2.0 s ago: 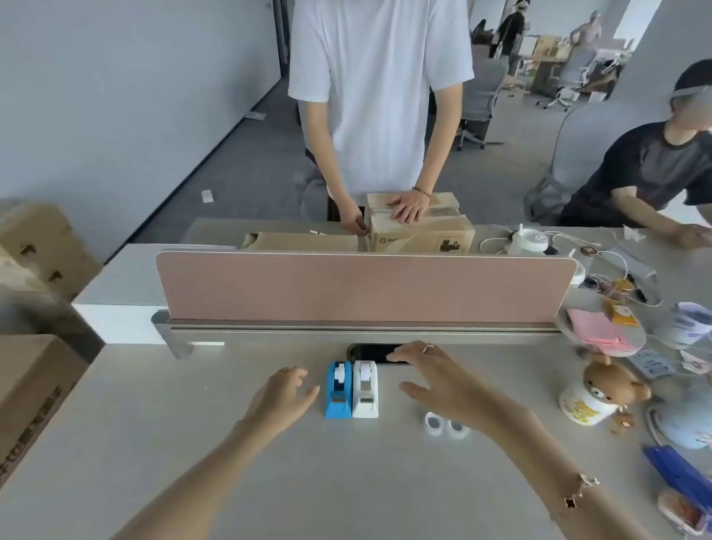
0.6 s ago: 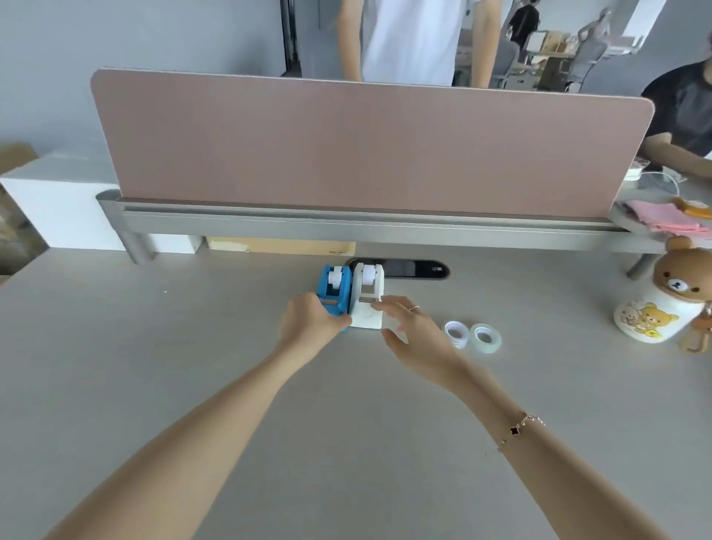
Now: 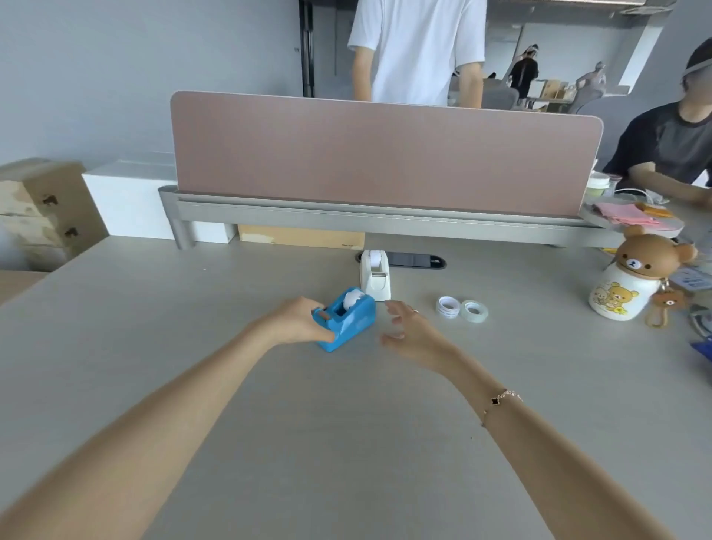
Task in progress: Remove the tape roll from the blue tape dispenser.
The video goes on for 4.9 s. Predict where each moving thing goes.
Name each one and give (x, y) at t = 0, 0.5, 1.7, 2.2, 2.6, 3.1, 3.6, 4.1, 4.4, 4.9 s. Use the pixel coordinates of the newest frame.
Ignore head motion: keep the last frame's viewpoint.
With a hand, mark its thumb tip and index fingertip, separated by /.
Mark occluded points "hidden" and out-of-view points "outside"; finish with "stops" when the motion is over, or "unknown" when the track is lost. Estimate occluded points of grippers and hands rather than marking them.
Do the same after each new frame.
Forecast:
blue tape dispenser: (346, 321) (366, 342) (369, 364) stops
thin white tape roll: (354, 298) (378, 325) (380, 349) (378, 346) (382, 336) (382, 321) (381, 320) (374, 317) (399, 305) (468, 286)
small white spindle: hidden hidden hidden (382, 349) (384, 339) (382, 325) (382, 325) (366, 309) (361, 307) (355, 304)
left hand: (329, 336)/(326, 333) (345, 362)/(351, 324) (357, 379)/(352, 345) (358, 376)/(354, 340) (352, 351)/(350, 321) (376, 327)/(380, 318) (376, 327)/(382, 307) (359, 303)/(374, 298) (363, 309)/(362, 294) (356, 304)/(357, 295)
right hand: (380, 338)/(384, 302) (371, 352)/(379, 320) (391, 349)/(387, 333) (387, 340)/(383, 341) (391, 330)/(388, 331) (390, 325)/(389, 321) (390, 324)/(389, 322) (389, 323)/(385, 318) (412, 312)/(409, 310) (482, 284)/(482, 285)

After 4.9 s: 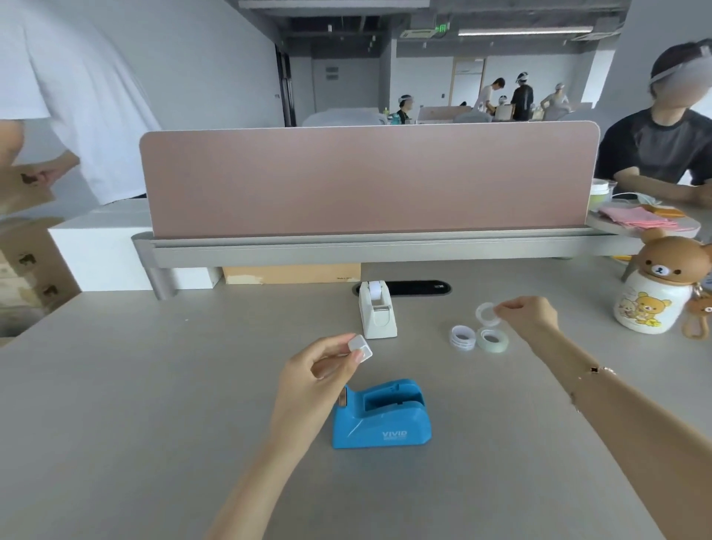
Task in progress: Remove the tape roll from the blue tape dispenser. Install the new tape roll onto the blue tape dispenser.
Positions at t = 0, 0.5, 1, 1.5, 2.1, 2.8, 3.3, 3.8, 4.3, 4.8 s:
small white spindle: (359, 349) (367, 353) (364, 347) (368, 341) (371, 353) (370, 358) (367, 360) (372, 358) (370, 361) (372, 364)
clear tape roll: (493, 340) (493, 340) (501, 331) (364, 342) (369, 353) (368, 358) (364, 360) (370, 358) (369, 361) (371, 364)
left hand: (361, 350)/(361, 338) (368, 353)/(368, 340) (365, 342)/(365, 328) (349, 329)/(363, 335) (362, 348)/(372, 345) (360, 351)/(367, 342) (354, 354)/(367, 345) (354, 345)/(368, 344) (375, 356)/(376, 353) (370, 359)/(373, 360)
right hand: (497, 308)/(496, 308) (481, 320)/(513, 308) (489, 338)/(510, 321) (358, 371)/(363, 321) (365, 383)/(367, 335) (363, 386)/(368, 340) (363, 387)/(365, 340) (365, 390)/(371, 342) (366, 390)/(370, 343) (367, 396)/(373, 349)

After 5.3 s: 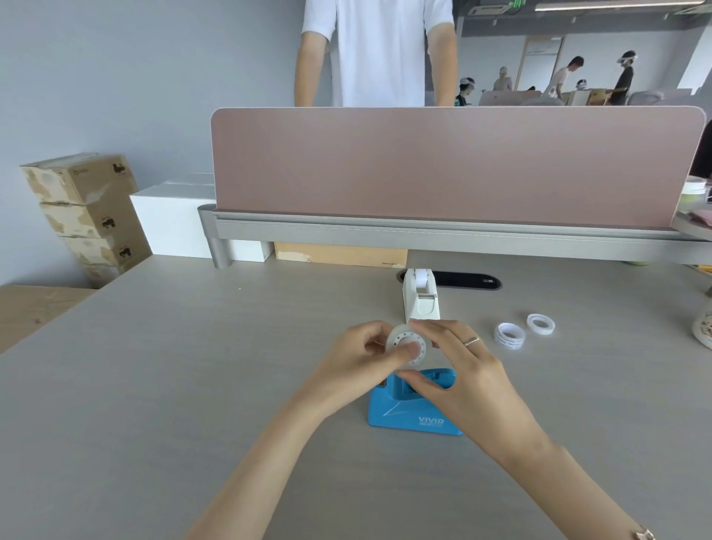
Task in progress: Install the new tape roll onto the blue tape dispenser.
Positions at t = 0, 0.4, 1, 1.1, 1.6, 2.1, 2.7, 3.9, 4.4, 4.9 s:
small white spindle: (407, 347) (408, 347) (405, 350) (406, 350) (408, 351) (406, 357) (406, 361) (414, 376) (417, 366) (422, 359)
clear tape roll: (407, 346) (408, 346) (405, 350) (406, 350) (408, 351) (406, 357) (406, 360) (414, 375) (417, 365) (422, 357)
left hand: (420, 341)/(417, 347) (412, 341)/(413, 343) (412, 343)/(412, 343) (412, 345)/(413, 341) (411, 349)/(416, 341) (409, 353)/(413, 341) (410, 355)/(419, 346) (421, 376)/(429, 366) (419, 370)/(428, 351) (423, 366)/(429, 336)
right hand: (403, 375)/(409, 326) (405, 375)/(408, 323) (417, 354)/(414, 344) (416, 352)/(414, 350) (419, 348)/(414, 346) (416, 353)/(410, 358) (419, 357)/(436, 377) (422, 366)/(441, 378) (425, 355)/(443, 371) (430, 353)/(441, 365)

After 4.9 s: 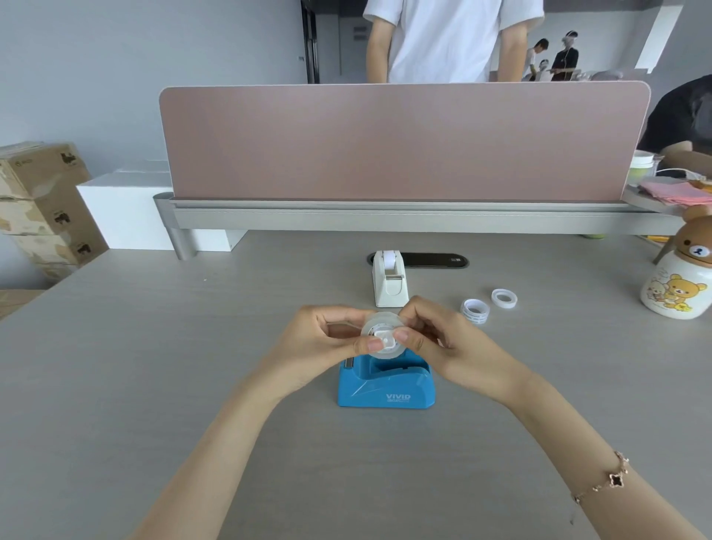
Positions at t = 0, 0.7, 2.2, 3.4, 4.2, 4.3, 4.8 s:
small white spindle: (385, 337) (393, 345) (406, 360) (402, 365) stops
clear tape roll: (385, 335) (393, 341) (406, 356) stops
left hand: (385, 344)/(391, 315) (382, 336)/(384, 325) (355, 332)/(358, 346) (323, 348)/(322, 363) (333, 371)/(336, 376) (334, 372)/(335, 376) (319, 365)/(352, 351)
right hand: (392, 331)/(403, 342) (406, 333)/(402, 326) (410, 355)/(401, 346) (417, 361)/(405, 351) stops

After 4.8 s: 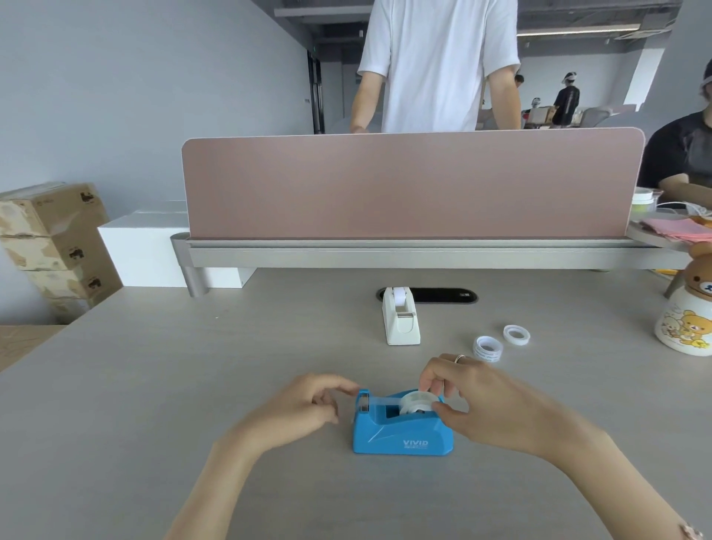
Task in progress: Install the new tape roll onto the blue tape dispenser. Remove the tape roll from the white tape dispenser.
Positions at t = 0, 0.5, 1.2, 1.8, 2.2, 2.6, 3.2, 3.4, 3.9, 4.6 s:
blue tape dispenser: (403, 428) (400, 430) (393, 412) (390, 408) (379, 394) (371, 354) (363, 323) (363, 323) (364, 321) (364, 314)
white tape dispenser: (400, 317) (400, 317) (400, 317) (400, 317) (400, 317) (400, 317) (401, 313) (401, 314) (400, 314) (409, 331)
clear tape roll: (419, 404) (417, 403) (398, 375) (393, 372) (379, 362) (370, 327) (364, 297) stops
wide white tape roll: (399, 296) (399, 296) (399, 296) (399, 296) (399, 296) (399, 296) (400, 295) (400, 296) (401, 298) (409, 314)
left hand: (334, 408)/(367, 394) (370, 419)/(360, 413) (387, 440)/(387, 374) (393, 449)/(389, 363) (385, 426)/(383, 356) (380, 377)/(373, 336) (366, 342)/(365, 306) (365, 341)/(358, 301) (380, 333)/(367, 289) (405, 330)/(394, 321)
right hand: (433, 399)/(421, 391) (426, 420)/(421, 393) (428, 395)/(414, 373) (425, 399)/(403, 369) (402, 392)/(383, 377) (420, 342)/(432, 309) (395, 339)/(405, 314) (393, 337)/(405, 313) (420, 286)/(417, 280) (425, 303)/(426, 314)

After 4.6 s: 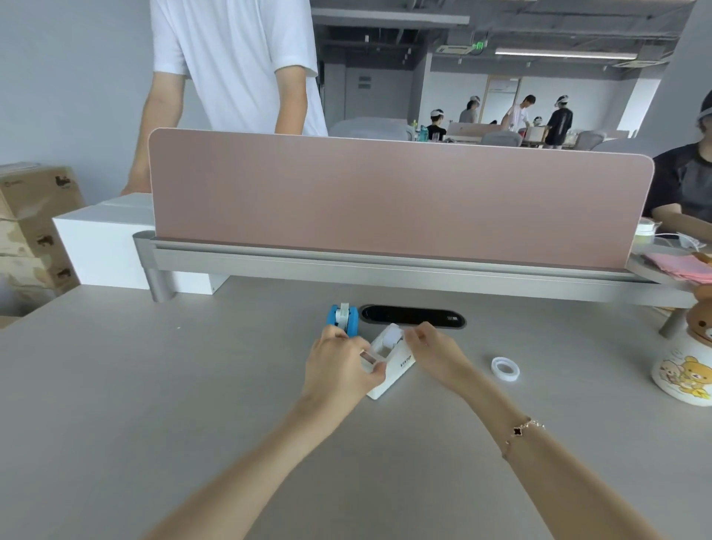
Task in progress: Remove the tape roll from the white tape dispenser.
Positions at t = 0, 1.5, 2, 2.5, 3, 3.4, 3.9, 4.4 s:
white tape dispenser: (388, 361) (354, 494) (354, 490) (355, 504) stops
wide white tape roll: (390, 338) (379, 458) (373, 462) (377, 431) (383, 425) (380, 425) (479, 358) (473, 361)
small white spindle: hidden (379, 465) (378, 452) (377, 437) (375, 429) (368, 428) (356, 407) (344, 401)
left hand: (383, 359)/(372, 348) (320, 477)/(327, 437) (324, 479)/(330, 441) (364, 452)/(361, 424) (384, 452)/(375, 433) (383, 440)/(372, 425) (358, 418)/(352, 410) (346, 411)/(340, 400)
right hand: (408, 328)/(409, 340) (389, 493)/(399, 452) (379, 458)/(369, 454) (386, 427)/(384, 424) (385, 421)/(389, 419) (381, 426)/(389, 423) (472, 358)/(481, 356) (477, 354)/(477, 360)

